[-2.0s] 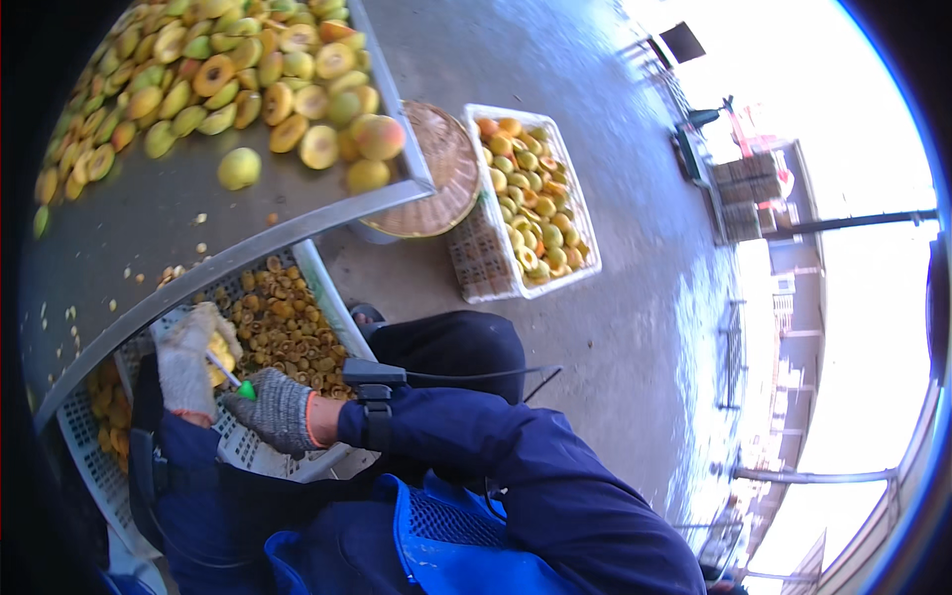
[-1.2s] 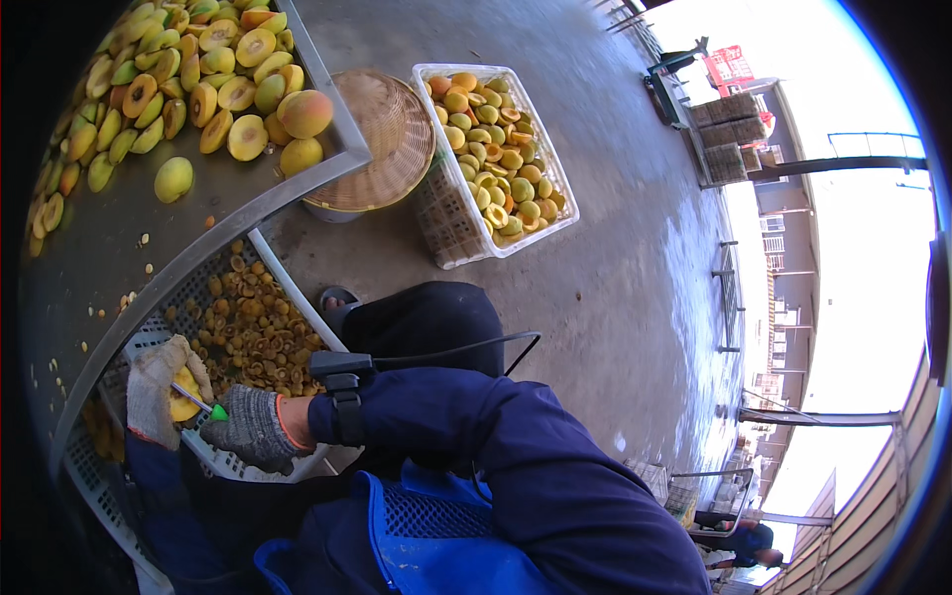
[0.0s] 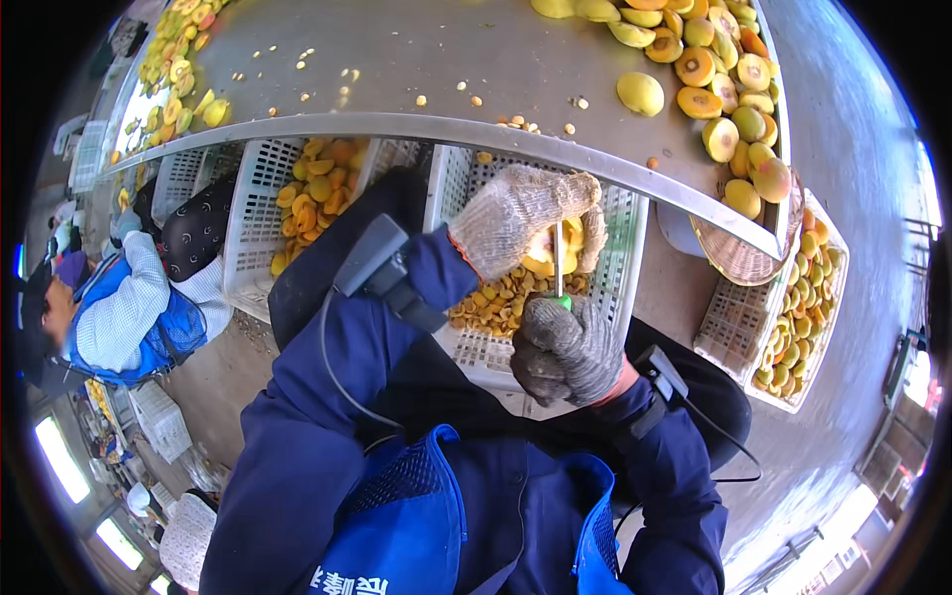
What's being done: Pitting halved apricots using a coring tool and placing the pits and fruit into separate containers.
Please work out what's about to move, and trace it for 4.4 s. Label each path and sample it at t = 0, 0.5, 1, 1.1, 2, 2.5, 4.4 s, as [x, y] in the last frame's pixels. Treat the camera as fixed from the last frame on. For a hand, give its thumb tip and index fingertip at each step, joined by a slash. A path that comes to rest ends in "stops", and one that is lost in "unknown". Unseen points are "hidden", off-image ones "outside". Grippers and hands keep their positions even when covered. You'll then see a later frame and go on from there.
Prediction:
green-handled coring tool: [561, 295] [537, 295] [556, 274] [571, 264] [599, 257] [579, 257] [564, 274]
yellow apricot half: [555, 245] [409, 180] hidden hidden hidden hidden hidden
yellow-green apricot half: [640, 94] [640, 94] [619, 120] [614, 126] [550, 209] [543, 222] [547, 230]
left hand: [578, 213]/[591, 228] [431, 158]/[438, 148] [654, 102]/[666, 64] [652, 103]/[660, 82] [547, 159]/[588, 186] [561, 225]/[574, 201] [556, 192]/[572, 198]
right hand: [530, 314]/[534, 342] [536, 310]/[556, 312] [549, 292]/[568, 291] [562, 284]/[574, 284] [576, 275]/[601, 256] [571, 268]/[596, 257] [534, 309]/[534, 301]

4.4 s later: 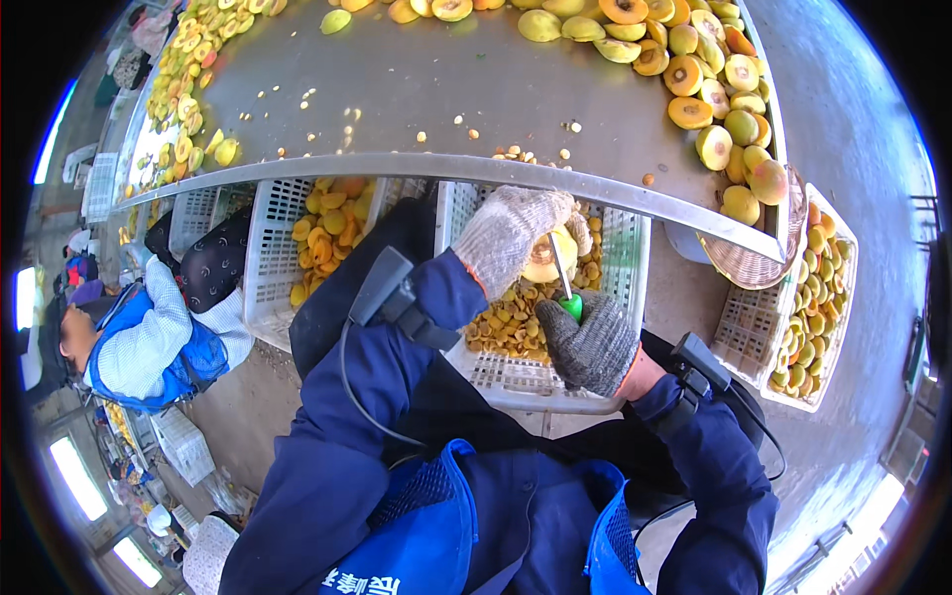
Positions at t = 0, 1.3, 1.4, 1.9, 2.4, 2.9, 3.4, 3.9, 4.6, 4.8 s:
green-handled coring tool: [568, 296] [560, 291] [559, 291] [562, 294] [568, 299] [567, 300] [579, 308] [573, 301] [588, 325] [600, 305]
yellow-green apricot half: [549, 254] [561, 241] [562, 240] [571, 239] [571, 247] [568, 251] [578, 257] [569, 255] [507, 206] [366, 173]
left hand: [554, 217]/[571, 221] [540, 189]/[559, 197] [541, 193]/[560, 201] [553, 198]/[574, 211] [567, 206]/[583, 223] [574, 209]/[587, 231] [583, 219]/[595, 234] [560, 186]/[595, 230] [466, 153]/[527, 174] [360, 169]/[374, 148]
right hand: [540, 331]/[541, 323] [526, 328]/[518, 319] [525, 323]/[524, 311] [523, 313]/[529, 334] [537, 309]/[548, 341] [536, 311]/[553, 346] [560, 328]/[582, 358] [537, 334]/[541, 317] [559, 326]/[566, 361] [568, 305]/[569, 340]

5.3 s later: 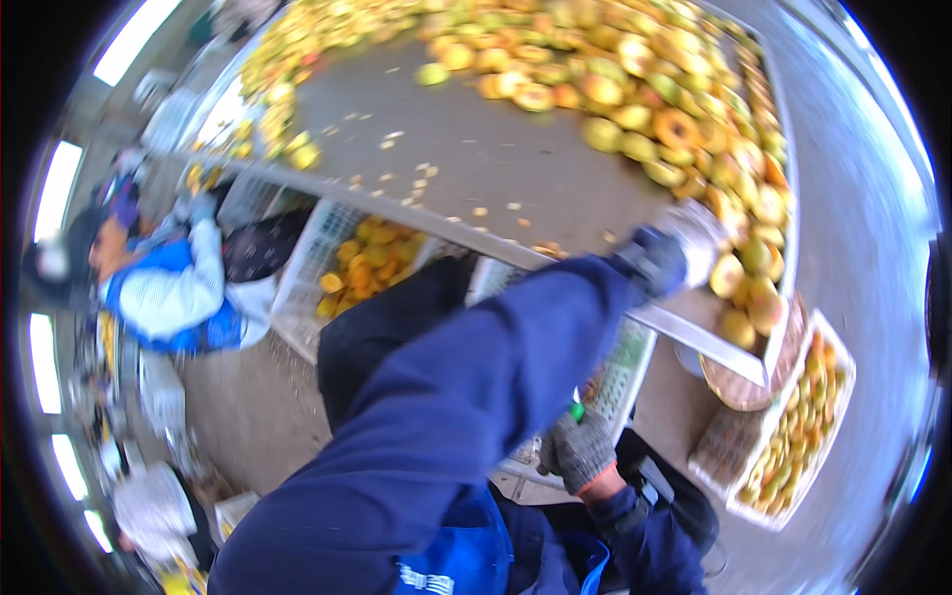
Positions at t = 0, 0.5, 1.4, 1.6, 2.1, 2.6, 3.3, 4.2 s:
green-handled coring tool: [576, 408] [595, 402] [557, 367] [553, 367] [546, 371] [542, 378] [561, 413] [600, 373]
orange apricot half: [665, 276] [564, 331] [541, 304] [538, 312] [549, 324] [543, 327] [448, 279] hidden
yellow apricot half: hidden hidden [715, 208] [715, 208] [715, 208] [715, 208] [715, 208] [602, 263]
left hand: [717, 253]/[722, 238] [586, 338]/[608, 323] [525, 271]/[568, 264] [530, 276]/[568, 287] [532, 332]/[539, 312] [538, 286]/[564, 294] [461, 277]/[473, 258] [594, 216]/[627, 242]
right hand: [558, 412]/[557, 431] [613, 357]/[594, 381] [533, 378]/[559, 373] [532, 374]/[547, 373] [517, 378]/[530, 377] [514, 381]/[512, 397] [558, 429]/[579, 431] [585, 391]/[602, 390]

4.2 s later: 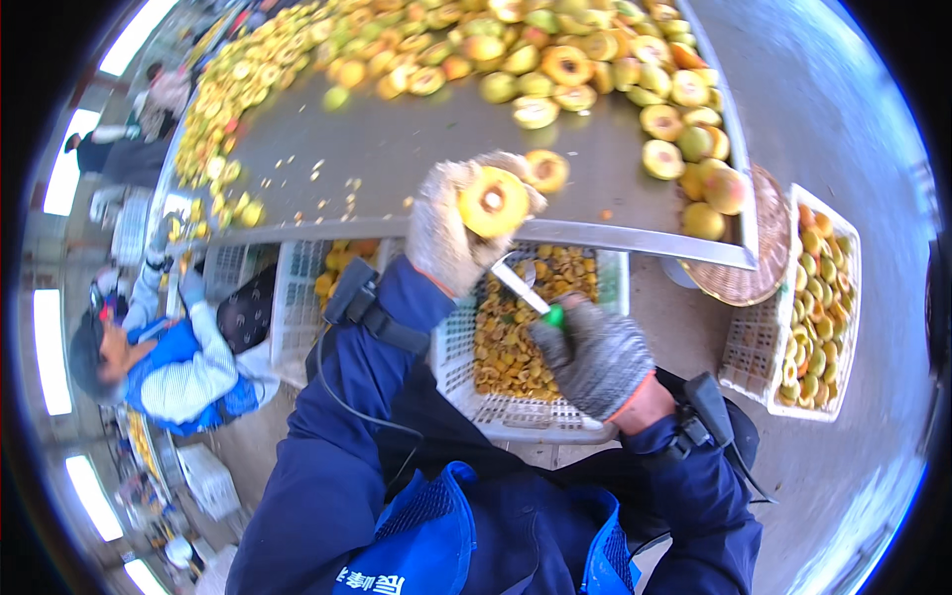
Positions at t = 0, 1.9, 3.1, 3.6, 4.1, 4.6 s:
green-handled coring tool: [547, 311] [506, 328] [496, 329] [522, 387] [510, 375] [545, 297]
yellow apricot half: [492, 201] [485, 288] [473, 273] [432, 258] hidden hidden
orange apricot half: [544, 171] [544, 171] [544, 171] [544, 171] [551, 149] [471, 247]
left hand: [471, 162]/[521, 172] [495, 267]/[507, 259] [466, 266]/[486, 255] [419, 230]/[454, 227] [556, 154]/[535, 135] [456, 205]/[515, 214]
right hand: [538, 334]/[559, 328] [483, 344]/[495, 349] [489, 338]/[496, 375] [526, 401]/[548, 409] [523, 386]/[534, 370] [537, 319]/[561, 292]

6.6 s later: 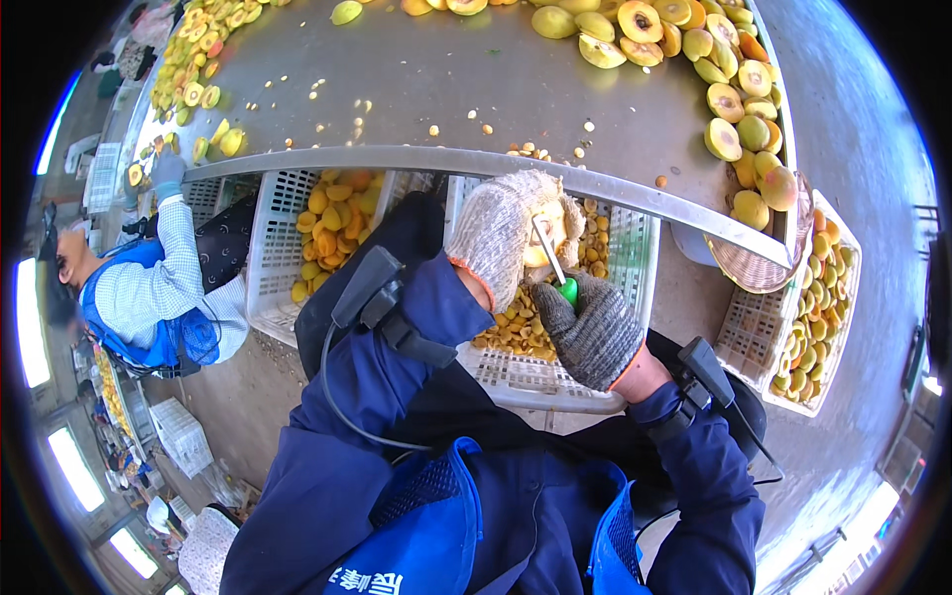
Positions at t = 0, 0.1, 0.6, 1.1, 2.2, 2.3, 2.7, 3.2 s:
green-handled coring tool: [564, 283] [564, 283] [576, 285] [575, 287] [561, 340] [559, 349] [550, 352] [572, 319]
orange apricot half: [544, 235] [544, 236] [551, 237] [556, 233] [533, 203] [526, 197] hidden hidden
yellow-green apricot half: [601, 52] [601, 52] [601, 52] [601, 52] [601, 52] [601, 52] [601, 52] [598, 83]
left hand: [531, 181]/[557, 200] [532, 181]/[558, 200] [564, 208]/[570, 216] [556, 216]/[579, 189] [512, 155]/[556, 175] [501, 143]/[549, 176] [406, 127]/[403, 105] [608, 78]/[599, 71]
right hand: [540, 299]/[539, 297] [541, 303]/[534, 303] [559, 319]/[556, 329] [551, 357]/[529, 320] [536, 360]/[543, 355] [550, 367]/[568, 357] [548, 369]/[572, 358] [566, 352]/[590, 343]

